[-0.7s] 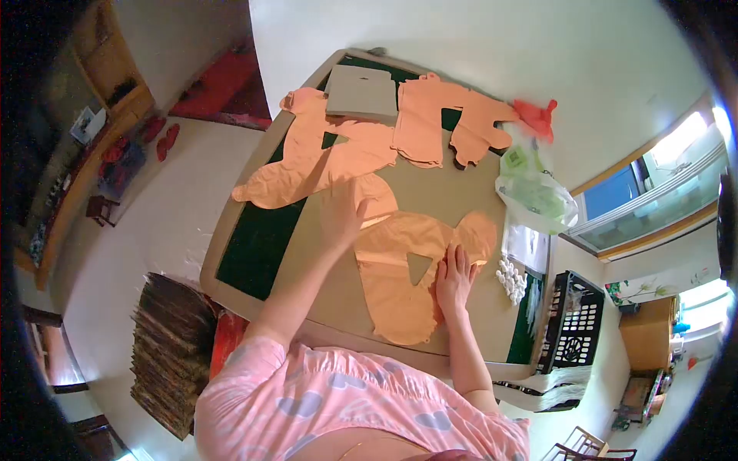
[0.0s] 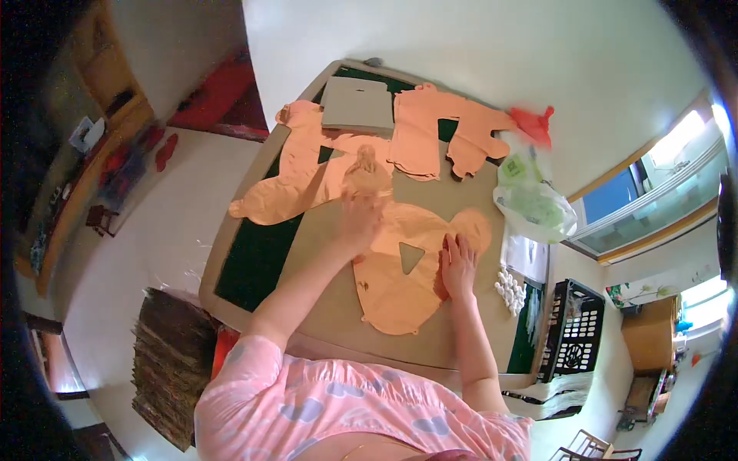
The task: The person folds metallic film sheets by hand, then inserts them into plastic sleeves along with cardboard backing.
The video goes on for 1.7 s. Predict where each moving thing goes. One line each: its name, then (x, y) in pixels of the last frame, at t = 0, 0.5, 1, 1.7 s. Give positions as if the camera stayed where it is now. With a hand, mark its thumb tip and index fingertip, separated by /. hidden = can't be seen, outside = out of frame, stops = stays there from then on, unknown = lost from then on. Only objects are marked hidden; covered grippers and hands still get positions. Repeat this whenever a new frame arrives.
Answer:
A-shaped rose-gold foil sheet: (394, 234) (411, 229) stops
left hand: (380, 222)/(382, 199) (399, 242)/(397, 216) stops
right hand: (444, 252)/(449, 237) (462, 169)/(465, 167) (470, 153)/(472, 159) (476, 154)/(480, 153)

